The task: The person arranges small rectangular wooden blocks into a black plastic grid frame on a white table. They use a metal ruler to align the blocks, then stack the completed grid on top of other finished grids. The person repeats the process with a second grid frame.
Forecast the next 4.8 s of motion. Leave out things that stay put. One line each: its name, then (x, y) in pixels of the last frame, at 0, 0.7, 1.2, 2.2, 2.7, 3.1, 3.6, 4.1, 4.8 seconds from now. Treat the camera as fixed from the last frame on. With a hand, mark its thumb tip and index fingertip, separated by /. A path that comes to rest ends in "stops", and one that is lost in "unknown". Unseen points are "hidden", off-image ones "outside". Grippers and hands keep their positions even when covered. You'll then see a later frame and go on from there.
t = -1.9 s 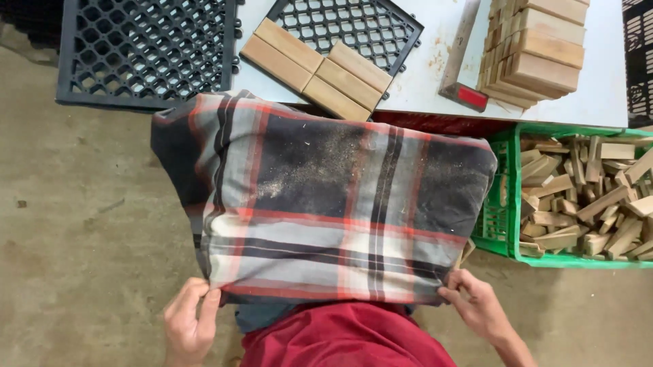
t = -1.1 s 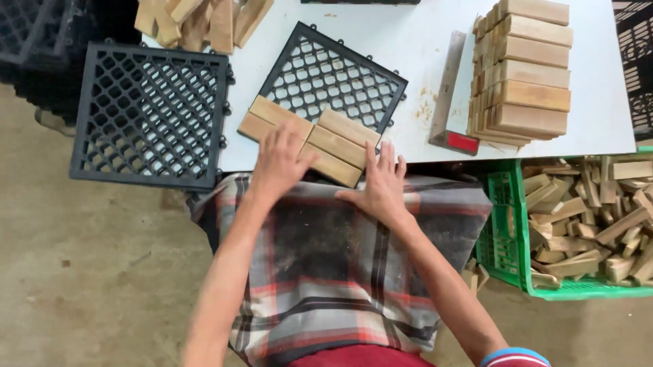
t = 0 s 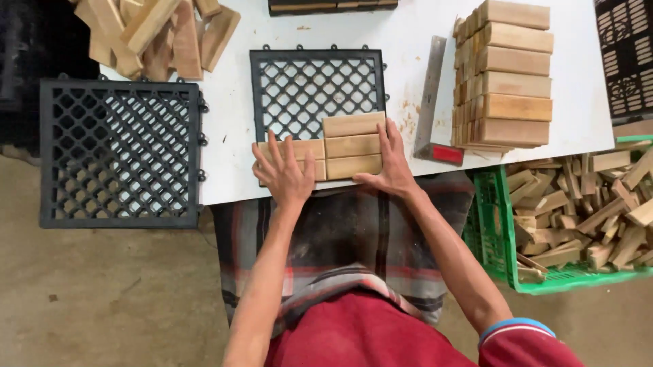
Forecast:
black plastic grid frame with wooden blocks: (319, 115) (346, 133) stops
light brown wooden block: (513, 131) (513, 131) (513, 131) (515, 154) (404, 173) (315, 133) (317, 141) stops
left hand: (309, 152)/(289, 139) (352, 206)/(335, 158) (360, 203)/(346, 153) (356, 196)/(346, 151) (370, 181)/(369, 162) (294, 140)/(283, 125) (292, 150)/(288, 136) (312, 158)/(296, 133) (344, 171)/(326, 136)
right hand: (353, 178)/(377, 122) (345, 176)/(352, 145) (342, 165)/(352, 140) (500, 160)/(557, 150) (439, 173)/(451, 160) (336, 149)/(346, 128) (326, 161)/(335, 135) (348, 155)/(357, 130) (479, 156)/(524, 147)

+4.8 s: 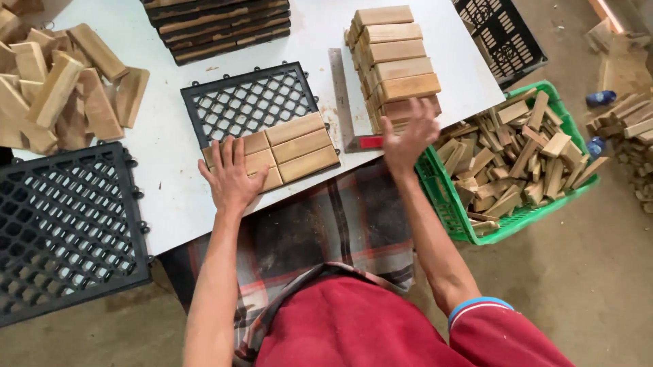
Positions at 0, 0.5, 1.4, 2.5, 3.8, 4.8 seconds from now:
reddish brown wooden block: (410, 108) (411, 108) (264, 130) (226, 130) (233, 135) (233, 135)
brown wooden block: hidden hidden (407, 115) (407, 115) (300, 108) (290, 109)
left hand: (269, 169)/(241, 141) (362, 146)/(351, 125) (247, 138)/(239, 147) (251, 144)/(242, 128) (280, 118)/(270, 123) (281, 132)/(272, 117)
right hand: (381, 115)/(412, 95) (395, 121)/(435, 94) (275, 140)/(275, 127) (250, 147)/(241, 120) (322, 105)/(328, 85) (304, 118)/(314, 97)

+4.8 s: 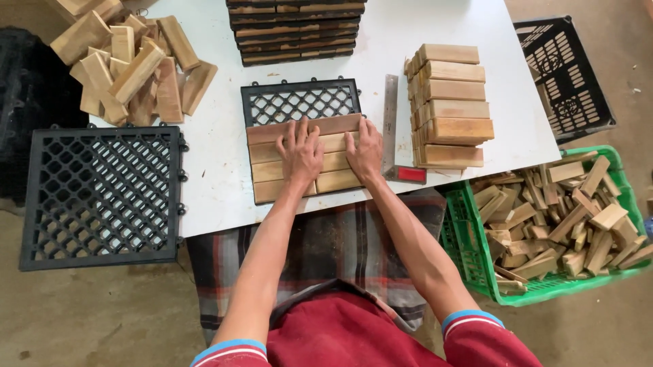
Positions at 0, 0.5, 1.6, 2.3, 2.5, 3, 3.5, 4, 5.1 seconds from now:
pale pinkish wooden block: (453, 156) (453, 156) (453, 156) (470, 155) (474, 159) (464, 170) (392, 169) (365, 168) (331, 113)
left hand: (321, 145)/(316, 128) (312, 159)/(310, 135) (313, 174)/(302, 147) (320, 172)/(312, 149) (402, 187)/(401, 162) (441, 192)/(426, 172) (366, 174)/(369, 156) (341, 168)/(332, 149) (310, 138)/(312, 123)
right hand: (346, 135)/(360, 117) (334, 137)/(343, 119) (332, 158)/(338, 136) (440, 170)/(457, 158) (464, 161)/(498, 147) (476, 169)/(499, 169) (415, 178)/(421, 171) (384, 181)/(407, 154) (345, 120)/(356, 104)

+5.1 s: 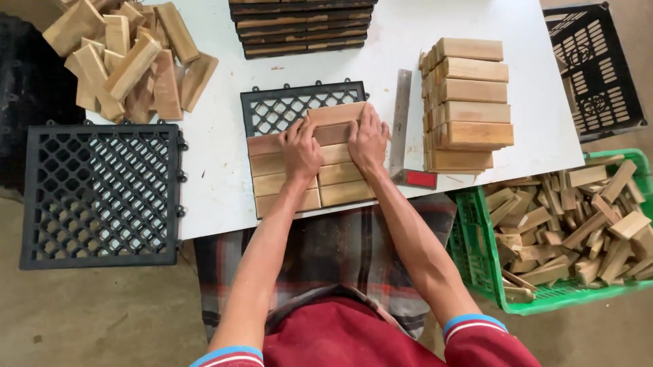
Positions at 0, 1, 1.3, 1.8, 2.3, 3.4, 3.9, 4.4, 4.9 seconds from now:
tan wooden block: (461, 160) (461, 160) (461, 160) (459, 159) (414, 165) (282, 124) stops
left hand: (314, 140)/(317, 123) (311, 141)/(315, 125) (310, 137)/(315, 129) (442, 191)/(426, 158) (390, 166)/(381, 160) (252, 139)/(251, 135) (295, 148)/(291, 131) (295, 149)/(287, 130) (332, 153)/(328, 133)
right hand: (351, 121)/(364, 103) (352, 203)/(378, 166) (346, 209)/(376, 167) (476, 158)/(496, 159) (443, 178)/(449, 169) (291, 144)/(311, 120) (309, 139)/(316, 118) (320, 132)/(318, 117) (449, 156)/(459, 147)

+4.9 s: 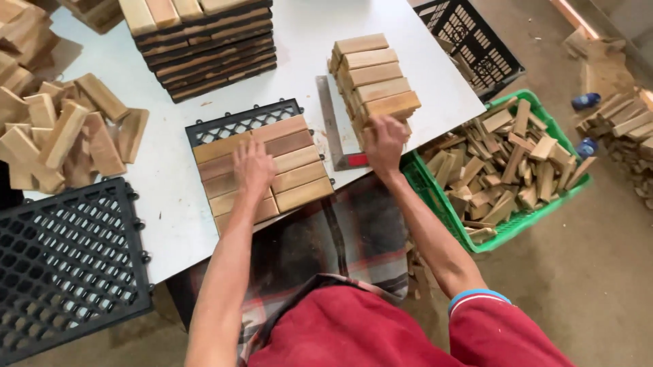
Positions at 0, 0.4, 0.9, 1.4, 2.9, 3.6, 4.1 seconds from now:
orange-toned wooden block: (392, 105) (389, 107) (320, 131) (271, 111) stops
beige wooden block: (386, 134) (386, 134) (386, 134) (386, 134) (386, 134) (379, 143) (326, 151)
left hand: (271, 158)/(262, 142) (381, 147)/(364, 121) (300, 138)/(291, 132) (260, 134)/(249, 120) (259, 133)/(253, 121) (360, 162)/(352, 143) (296, 138)/(300, 148)
right hand: (366, 127)/(370, 116) (402, 110)/(417, 96) (344, 131)/(351, 119) (283, 120)/(289, 103) (318, 127)/(316, 111) (395, 152)/(406, 129) (353, 143)/(351, 139)

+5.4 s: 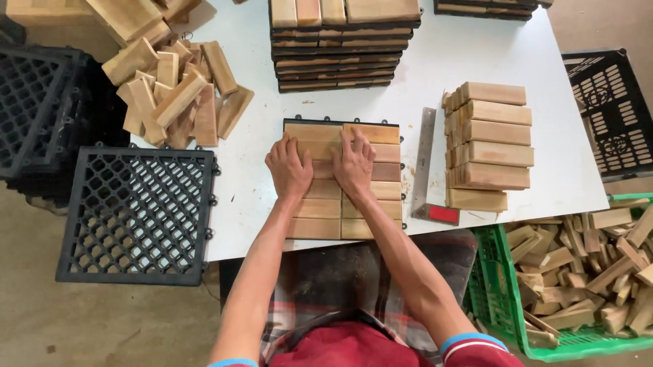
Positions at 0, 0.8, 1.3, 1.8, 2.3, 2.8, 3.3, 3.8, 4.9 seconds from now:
beige wooden block: (313, 134) (312, 135) (315, 134) (313, 140) (445, 207) (477, 199) (482, 202) stops
light brown wooden block: (499, 176) (499, 176) (499, 176) (499, 176) (499, 176) (499, 176) (500, 181) (440, 174) (316, 132)
left hand: (308, 151)/(297, 141) (317, 155)/(313, 141) (312, 152)/(309, 145) (310, 158)/(300, 146) (311, 155)/(302, 146) (309, 155)/(303, 147) (477, 214)/(473, 175) (410, 175)/(399, 171) (313, 148)/(303, 135)
right hand: (333, 150)/(341, 132) (329, 153)/(330, 140) (334, 149)/(336, 135) (333, 145)/(331, 139) (479, 204)/(486, 198) (478, 206)/(521, 201) (511, 182)/(539, 182) (472, 179)/(480, 178) (324, 155)/(341, 141)

